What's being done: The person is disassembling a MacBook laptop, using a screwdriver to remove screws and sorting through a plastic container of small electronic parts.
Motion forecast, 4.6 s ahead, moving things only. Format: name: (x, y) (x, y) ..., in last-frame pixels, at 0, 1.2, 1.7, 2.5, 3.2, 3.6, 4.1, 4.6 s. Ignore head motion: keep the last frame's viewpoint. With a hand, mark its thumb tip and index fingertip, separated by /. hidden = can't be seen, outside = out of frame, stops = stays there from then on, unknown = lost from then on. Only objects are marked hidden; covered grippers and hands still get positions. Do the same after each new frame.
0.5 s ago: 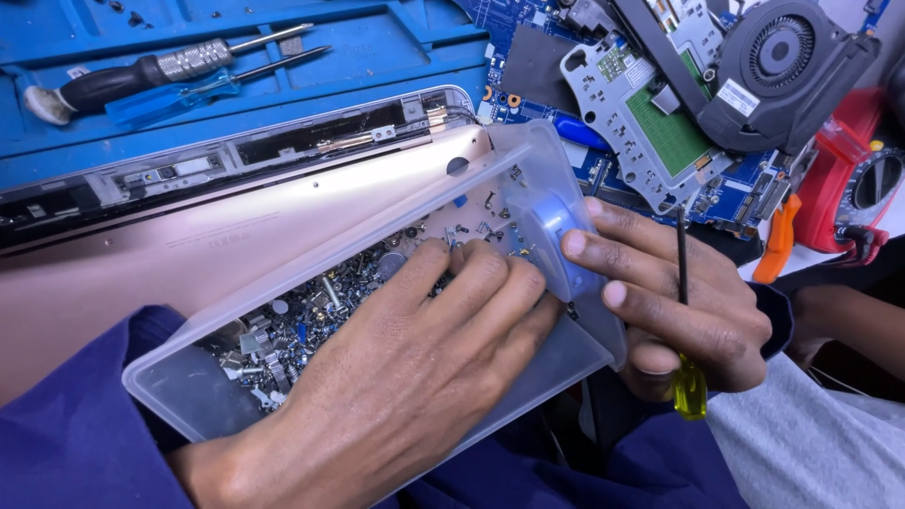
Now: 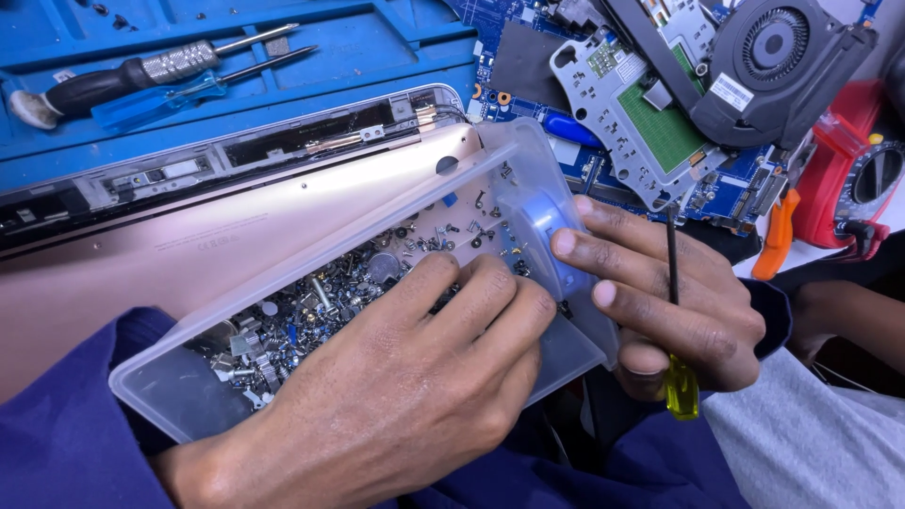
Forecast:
yellow-handled screwdriver: (677, 351) (671, 352) (669, 350) (758, 363) (754, 338) (690, 335) (693, 337) (685, 367)
left hand: (527, 342)/(490, 339) (518, 353)/(544, 288) (497, 346)/(540, 288) (517, 307)/(475, 335) (474, 288)/(454, 314) (500, 332)/(464, 352) (515, 357)/(477, 353) (517, 350)/(477, 355)
right hand: (647, 356)/(607, 290) (643, 366)/(613, 291) (644, 364)/(614, 288) (720, 370)/(749, 338) (734, 345)/(734, 306) (671, 326)/(730, 331) (657, 308)/(636, 322) (686, 357)/(718, 351)

